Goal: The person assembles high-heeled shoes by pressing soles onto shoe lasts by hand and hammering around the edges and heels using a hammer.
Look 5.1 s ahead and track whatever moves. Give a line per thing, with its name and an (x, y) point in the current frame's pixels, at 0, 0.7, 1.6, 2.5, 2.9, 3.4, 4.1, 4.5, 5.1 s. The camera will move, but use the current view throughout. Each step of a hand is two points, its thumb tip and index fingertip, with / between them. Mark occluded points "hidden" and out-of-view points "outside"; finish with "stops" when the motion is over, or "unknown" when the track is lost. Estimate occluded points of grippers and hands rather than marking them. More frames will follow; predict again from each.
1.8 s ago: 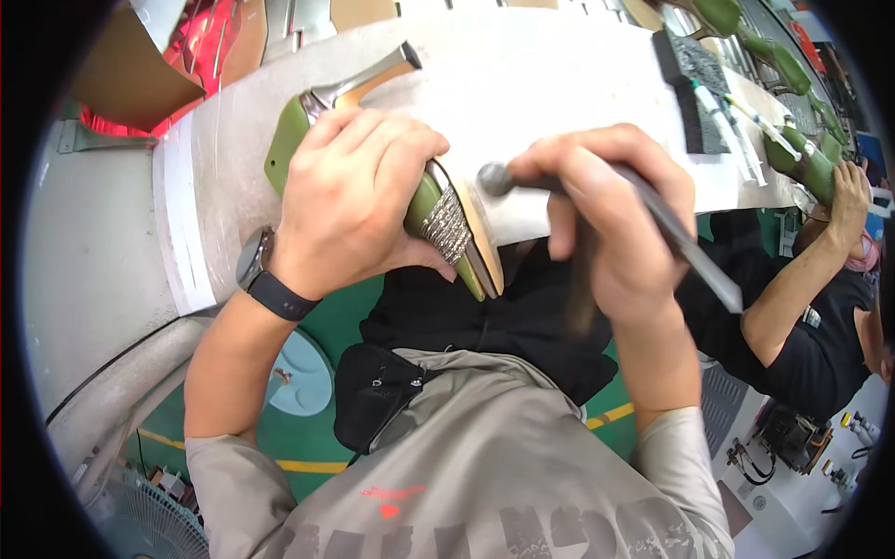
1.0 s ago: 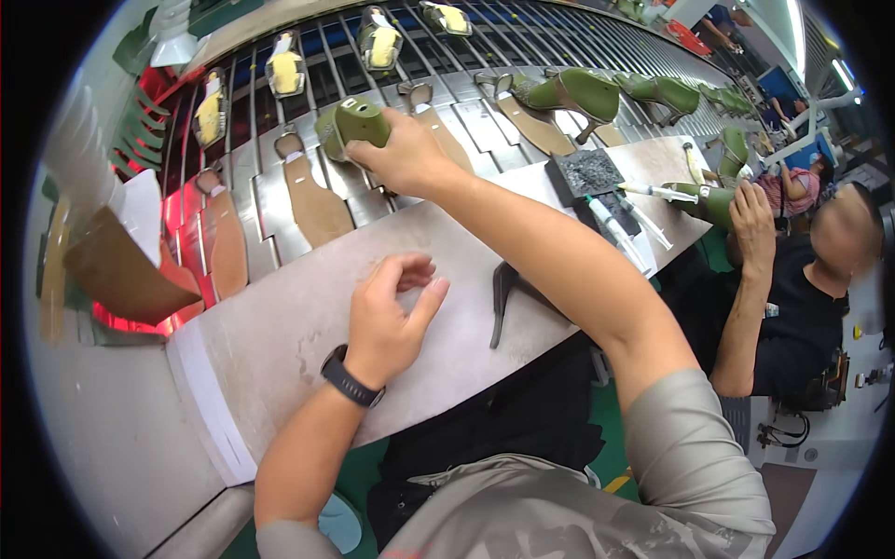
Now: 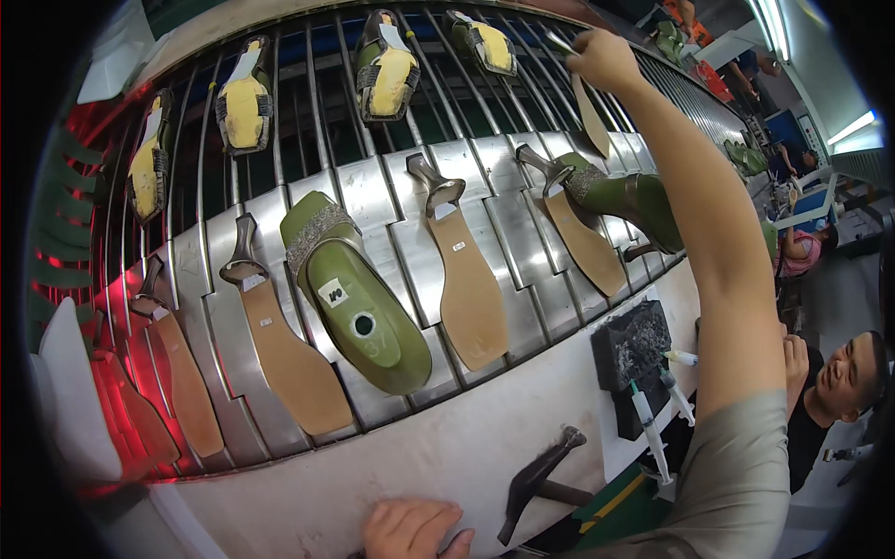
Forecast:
green last with metallic shoe upper: (485, 45) (522, 38) outside (286, 552) outside (280, 554) outside hidden hidden
tan sole with silver high heel: (590, 109) (657, 119) hidden outside outside (475, 550) outside outside outside
left hand: (461, 530)/(455, 512) (457, 517)/(444, 500) outside/(200, 538) (184, 555)/(198, 504) outside/(219, 535) outside/(208, 516) outside unknown
right hand: (571, 57)/(575, 43) (558, 39)/(592, 26) outside outside (409, 543)/(418, 548) outside outside outside outside

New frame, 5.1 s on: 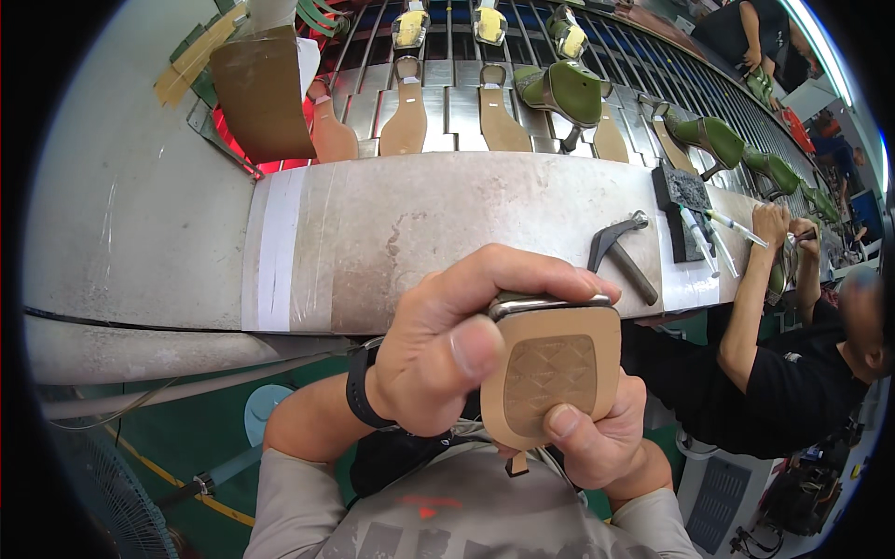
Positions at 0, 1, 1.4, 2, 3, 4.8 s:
green last with metallic shoe upper: (510, 306) (506, 332) (535, 292) (528, 292) (471, 318) (508, 321)
tan sole with silver high heel: (550, 384) (562, 389) (608, 302) (589, 354) (431, 370) (516, 306)
left hand: (476, 330)/(574, 276) (482, 275)/(588, 292) (577, 170)/(615, 167) (586, 304)/(590, 238) (429, 267)/(392, 248) (401, 192)/(466, 207)
right hand: (543, 404)/(517, 419) (551, 408)/(523, 430) (629, 289)/(574, 287) (601, 354)/(548, 385) (464, 408)/(474, 395) (619, 348)/(610, 313)

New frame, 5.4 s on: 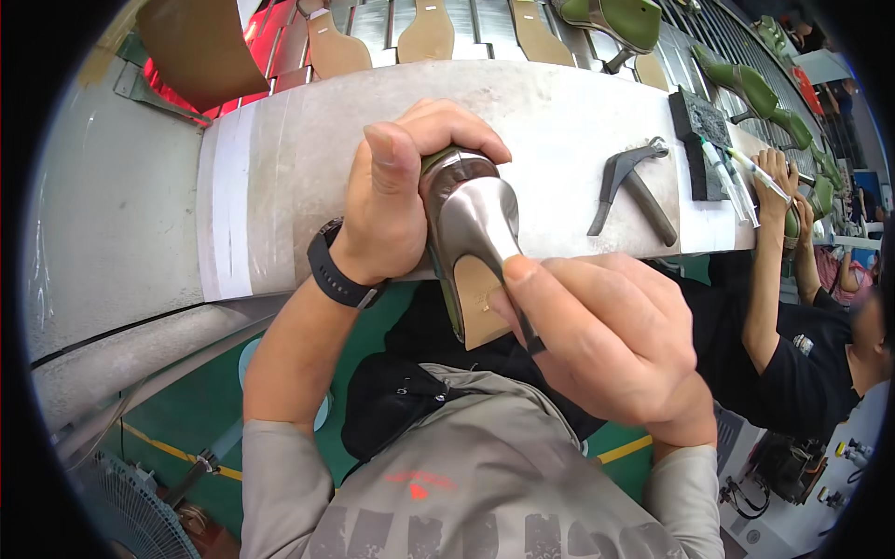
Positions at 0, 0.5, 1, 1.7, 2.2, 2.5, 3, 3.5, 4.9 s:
green last with metallic shoe upper: (442, 238) (434, 232) (443, 216) (469, 212) (473, 214) (475, 216) (475, 219) (481, 195) (484, 153)
tan sole with silver high heel: (478, 279) (467, 265) (479, 215) (510, 198) (510, 198) (512, 200) (515, 209) (520, 179) (478, 223)
left hand: (371, 137)/(495, 160) (353, 142)/(488, 158) (460, 52)/(488, 89) (486, 45)/(510, 79) (478, 33)/(510, 77) (473, 29)/(510, 76) (480, 23)/(506, 77) (443, 33)/(481, 61) (464, 242)/(465, 176)
right hand: (512, 287)/(525, 256) (497, 259)/(508, 229) (490, 145)/(493, 112) (475, 138)/(515, 164) (469, 141)/(497, 149) (470, 147)/(522, 162) (470, 164)/(520, 162) (452, 93)/(490, 109) (502, 200)/(494, 138)

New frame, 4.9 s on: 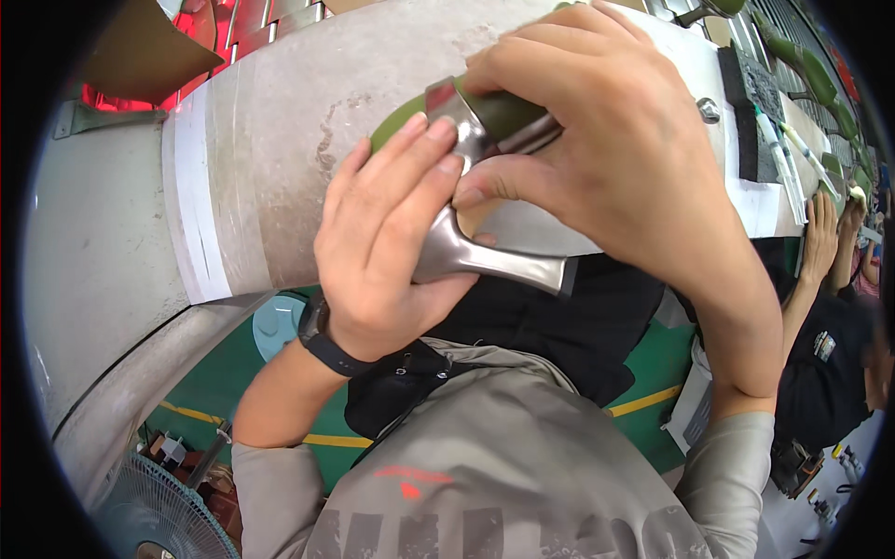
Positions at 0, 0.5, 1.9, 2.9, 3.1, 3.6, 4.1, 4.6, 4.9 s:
dark metal cobbler's hammer: (706, 112) (706, 112) hidden (744, 141) (743, 138) (755, 104) (709, 229) (618, 301) (572, 328)
green last with metallic shoe upper: (482, 115) (501, 112) (536, 108) (570, 132) (570, 136) (575, 138) (567, 132) (535, 118) (536, 130)
tan sole with silver high heel: (475, 214) (497, 190) (548, 177) (609, 157) (610, 150) (616, 141) (608, 135) (526, 196) (483, 230)
left hand: (460, 228)/(453, 152) (442, 227)/(476, 114) (525, 155)/(522, 52) (572, 181)/(611, 36) (569, 184)/(608, 34) (563, 190)/(608, 36) (567, 172)/(613, 21) (573, 132)/(559, 78) (572, 146)/(555, 87)
right hand: (508, 180)/(495, 95) (515, 151)/(511, 59) (571, 136)/(551, 13) (734, 107)/(699, 82) (729, 124)/(689, 93) (710, 68)/(686, 53) (657, 198)/(667, 144) (572, 250)/(612, 202) (512, 289)/(539, 230)

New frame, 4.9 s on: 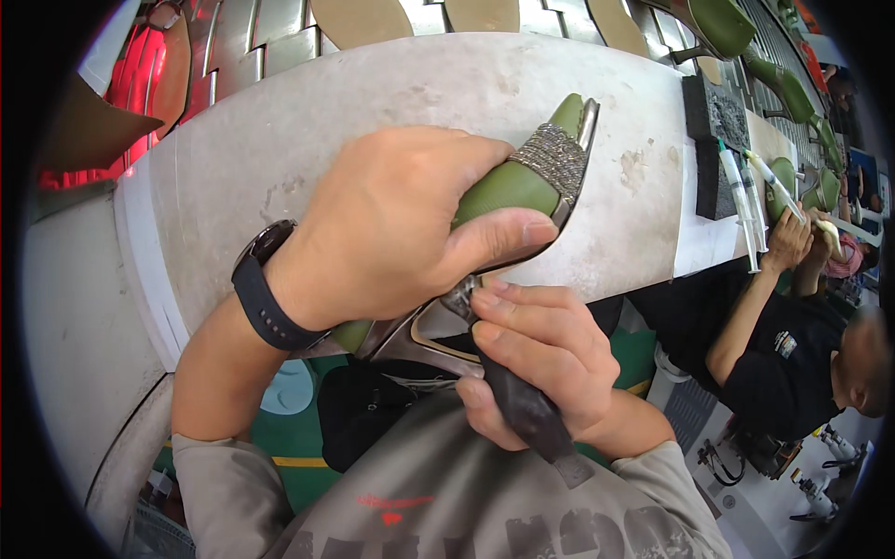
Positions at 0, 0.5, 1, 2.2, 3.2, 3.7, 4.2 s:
dark metal cobbler's hammer: (520, 398) (516, 402) (696, 261) (756, 544) (754, 527) (711, 518) (557, 463)
green last with metallic shoe upper: (482, 207) (470, 227) (511, 210) (506, 396) (492, 350) (463, 384) (393, 288)
tan sole with silver high heel: (434, 314) (445, 289) (546, 228) (633, 457) (680, 420) (565, 490) (473, 285)
left hand: (518, 224)/(503, 155) (514, 172)/(498, 152) (549, 242)/(539, 111) (630, 393)/(761, 387) (653, 377)/(769, 354) (569, 424)/(659, 431) (496, 336)/(456, 337)
right hand: (464, 365)/(485, 321) (467, 346)/(490, 319) (666, 216)/(651, 181) outside/(765, 473) outside/(781, 480) (668, 533)/(695, 466) (520, 455)/(530, 421)

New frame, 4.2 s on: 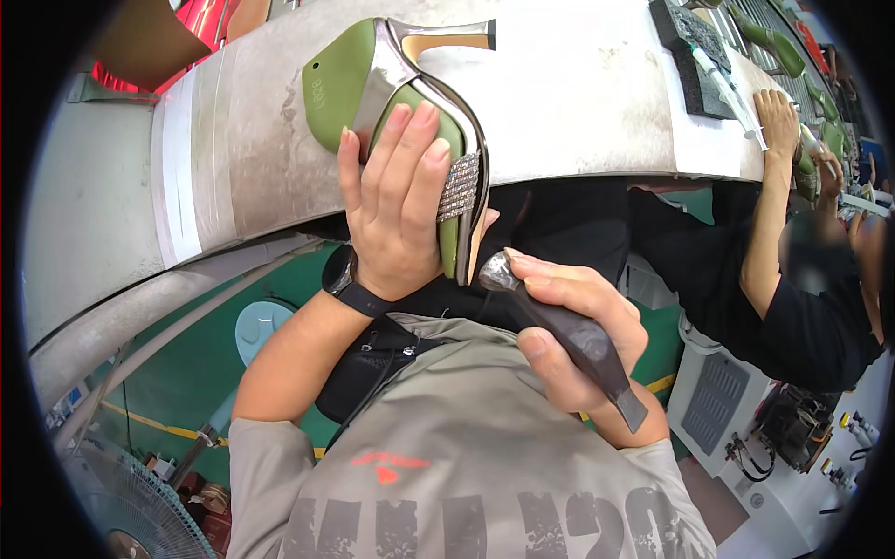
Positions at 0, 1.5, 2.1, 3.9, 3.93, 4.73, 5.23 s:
dark metal cobbler's hammer: (573, 335) (604, 193) (593, 236) (509, 9) (508, 9) (534, 27) outside
green last with metallic shoe upper: (392, 119) (397, 121) (399, 118) (420, 156) (419, 157) (400, 117) (407, 118)
tan sole with silver high heel: (464, 119) (456, 110) (459, 103) (479, 133) (478, 134) (446, 110) (449, 104)
left hand: (496, 205)/(444, 138) (471, 215)/(476, 177) (471, 195)/(473, 160) (510, 251)/(501, 202) (512, 253)/(503, 203) (420, 159)/(391, 35) (426, 153)/(401, 31)
right hand: (527, 324)/(535, 273) (571, 232)/(560, 170) (535, 273)/(539, 198) (466, 16)/(484, 55) (467, 13)/(484, 54) outside/(526, 1) outside

